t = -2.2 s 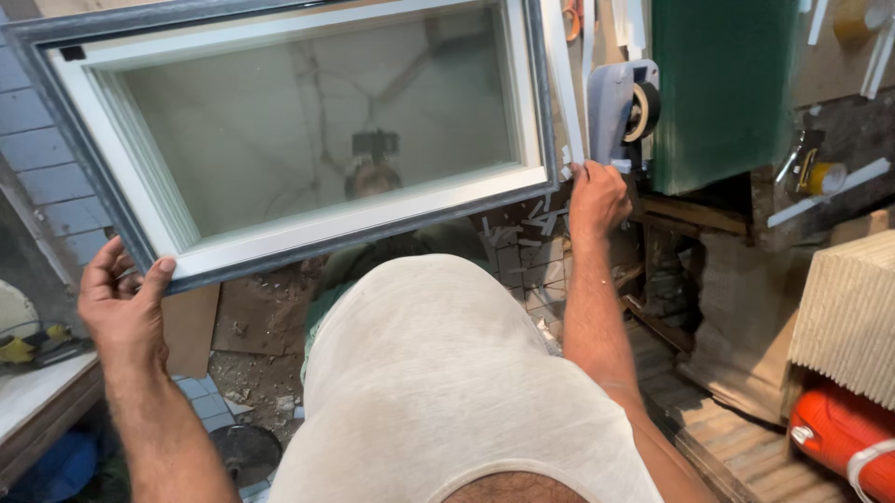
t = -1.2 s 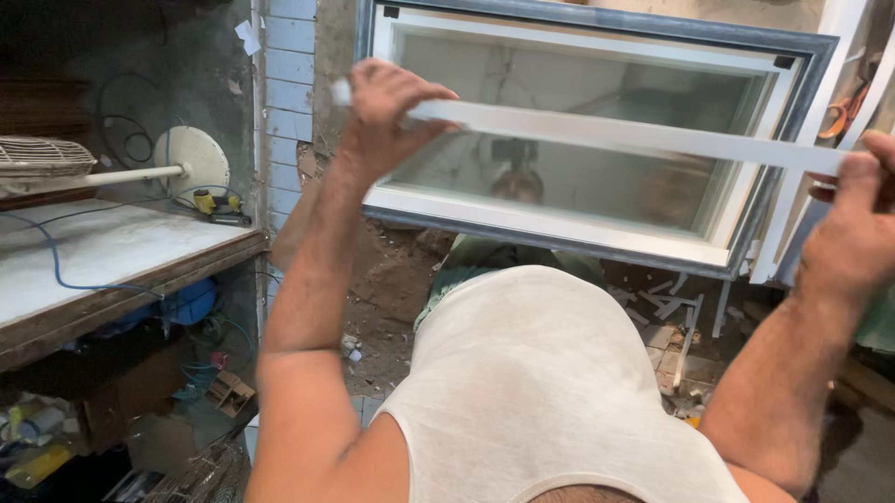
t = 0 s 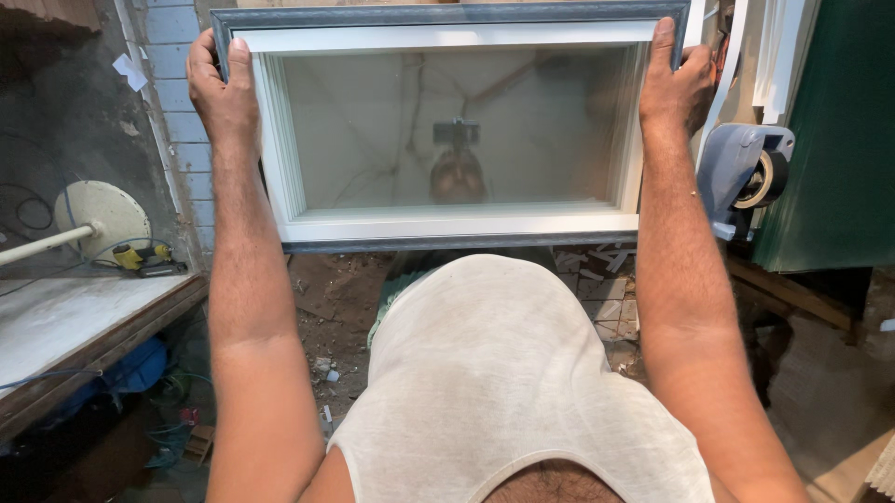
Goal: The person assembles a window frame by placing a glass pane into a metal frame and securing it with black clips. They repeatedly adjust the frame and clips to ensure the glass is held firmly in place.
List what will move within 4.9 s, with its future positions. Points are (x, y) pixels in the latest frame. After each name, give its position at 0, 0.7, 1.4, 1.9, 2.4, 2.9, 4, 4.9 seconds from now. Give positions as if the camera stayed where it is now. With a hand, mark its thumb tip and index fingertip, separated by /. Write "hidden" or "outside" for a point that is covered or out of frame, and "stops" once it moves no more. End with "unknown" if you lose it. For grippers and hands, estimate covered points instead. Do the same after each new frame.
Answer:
short white strip: hidden hidden (800, 38) (828, 67) (706, 119) (683, 115) (656, 121) (653, 123)
short white strip: hidden hidden hidden (827, 58) (617, 116) (511, 103) stops
left hand: (236, 23)/(223, 10) (233, 12)/(263, 38) (266, 263)/(281, 257) (396, 198)/(387, 191) (655, 172)/(652, 157) (547, 146)/(520, 116) (644, 180)/(661, 143) (630, 215)/(656, 148)
right hand: outside/(675, 40) outside/(685, 46) (798, 64)/(862, 53) (828, 94)/(822, 112) (710, 196)/(700, 201) (679, 175)/(680, 177) (766, 228)/(764, 229) (763, 241)/(753, 246)

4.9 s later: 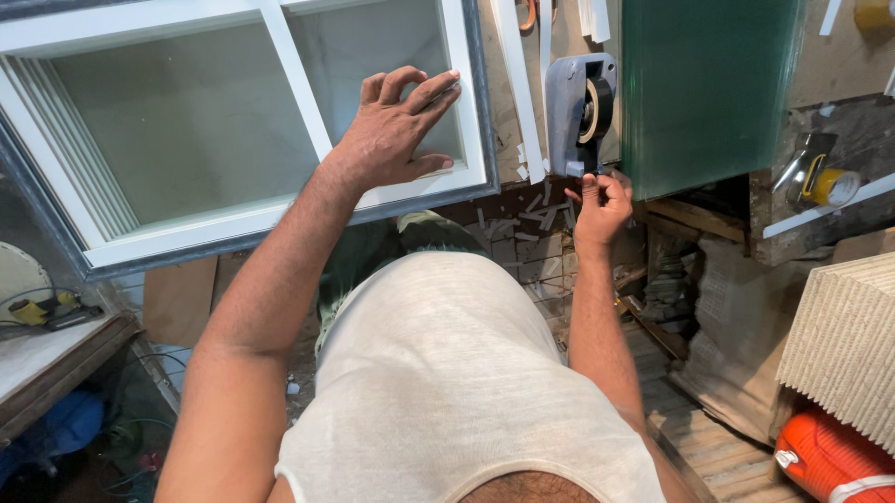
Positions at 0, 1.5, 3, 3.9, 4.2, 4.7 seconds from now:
piece of black tape: (590, 168) (471, 180) stops
piece of black tape: hidden hidden (592, 167) (516, 162) (492, 103) (465, 10)
left hand: (447, 170)/(451, 94) (431, 185)/(441, 94) (446, 183)/(454, 93) (491, 173)/(491, 120) (473, 98)/(465, 87) outside
right hand: (588, 172)/(585, 179) (462, 178)/(481, 167) (600, 170)/(593, 176) (503, 184)/(520, 158) (450, 131)/(480, 51) outside

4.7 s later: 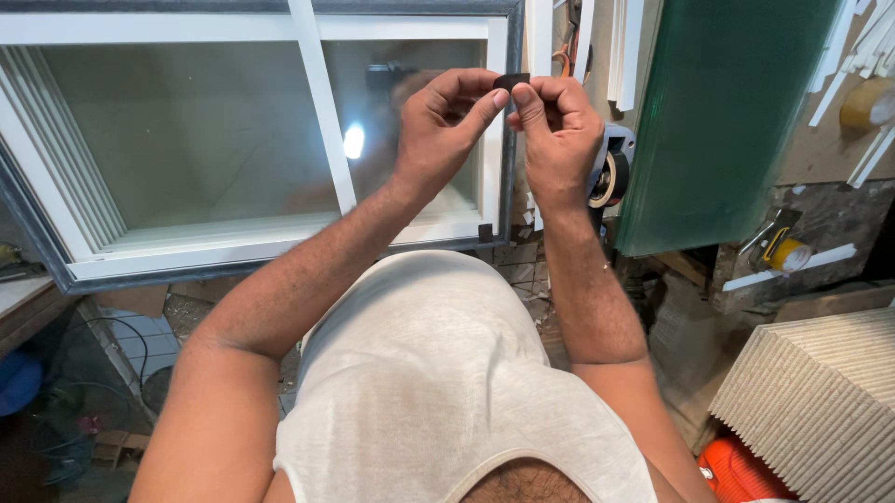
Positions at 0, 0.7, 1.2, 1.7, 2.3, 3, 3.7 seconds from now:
short white strip: (323, 105) (323, 105) (323, 105) (323, 105) (313, 78) (250, 149) (213, 154)
piece of black tape: (512, 82) (489, 21) (493, 18) (492, 7) (489, 26) stops
left hand: (501, 99)/(494, 78) (500, 50)/outside (498, 52)/outside (497, 55)/outside (413, 112)/(428, 66) (258, 199)/(245, 193) (194, 234)/(190, 218)
right hand: (519, 92)/(522, 93) outside outside (616, 29)/(646, 42) (642, 212)/(644, 216) (618, 239)/(608, 245) (584, 260)/(586, 265)

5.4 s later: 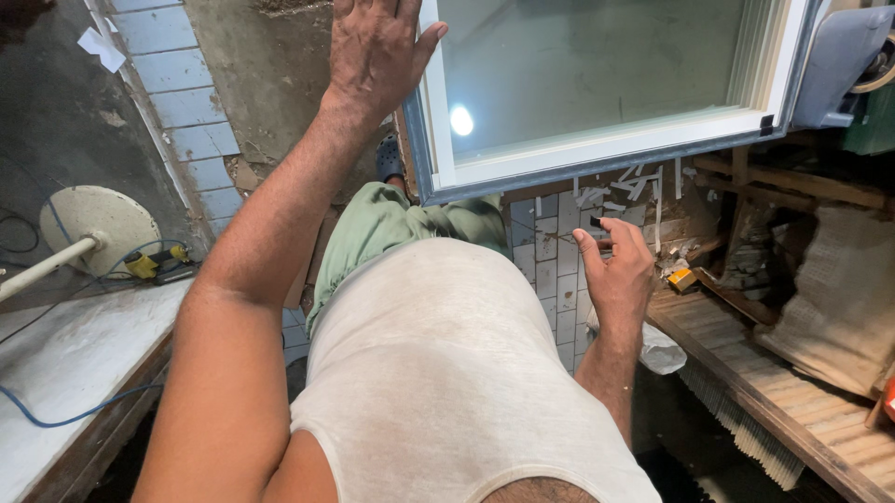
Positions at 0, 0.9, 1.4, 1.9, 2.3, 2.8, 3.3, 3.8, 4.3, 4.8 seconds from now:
piece of black tape: (596, 224) (533, 205) (496, 192) (446, 187) stops
left hand: (442, 28)/outside (434, 124)/(415, 52) (437, 161)/(418, 55) (434, 163)/(418, 56) (433, 163)/(417, 57) (436, 168)/(420, 58) (468, 151)/(419, 70) (523, 169)/(488, 140) (470, 224)/(447, 186) (525, 185)/(480, 155)
right hand: (576, 233)/(600, 225) (522, 210)/(528, 204) (489, 195)/(487, 191) (447, 184)/(465, 161) (437, 181)/(459, 177) (437, 204)/(457, 196) (627, 165)/(652, 144) outside outside (887, 123)/(886, 131)

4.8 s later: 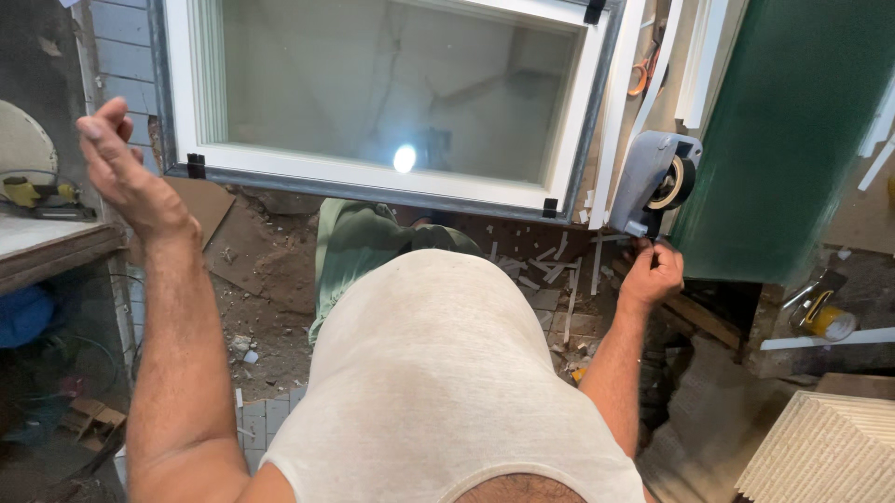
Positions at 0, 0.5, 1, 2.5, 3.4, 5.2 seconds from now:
piece of black tape: (653, 235) (435, 175) (264, 21) outside outside hidden
left hand: (93, 130)/(121, 106) (354, 168)/(348, 123) outside (226, 4)/outside (207, 2)/outside unknown
right hand: (642, 234)/(643, 242) (392, 188)/(399, 162) outside outside outside outside

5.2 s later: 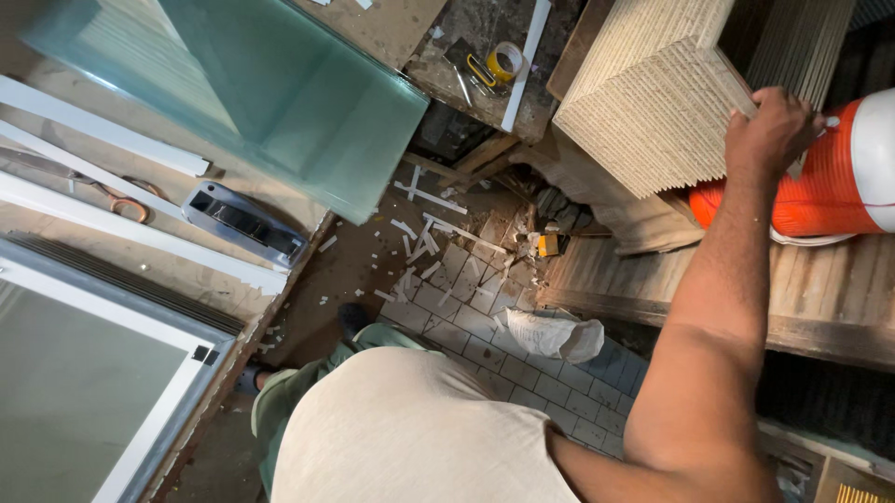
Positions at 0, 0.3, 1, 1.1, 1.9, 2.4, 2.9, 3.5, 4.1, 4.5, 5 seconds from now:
grey rectangular frame: (783, 63) (602, 128) (53, 325) outside outside outside outside stops
clear glass pane: (259, 84) (259, 84) (259, 84) (259, 84) (259, 84) (259, 84) (259, 84) (280, 87) (232, 74) (148, 375) (3, 490)

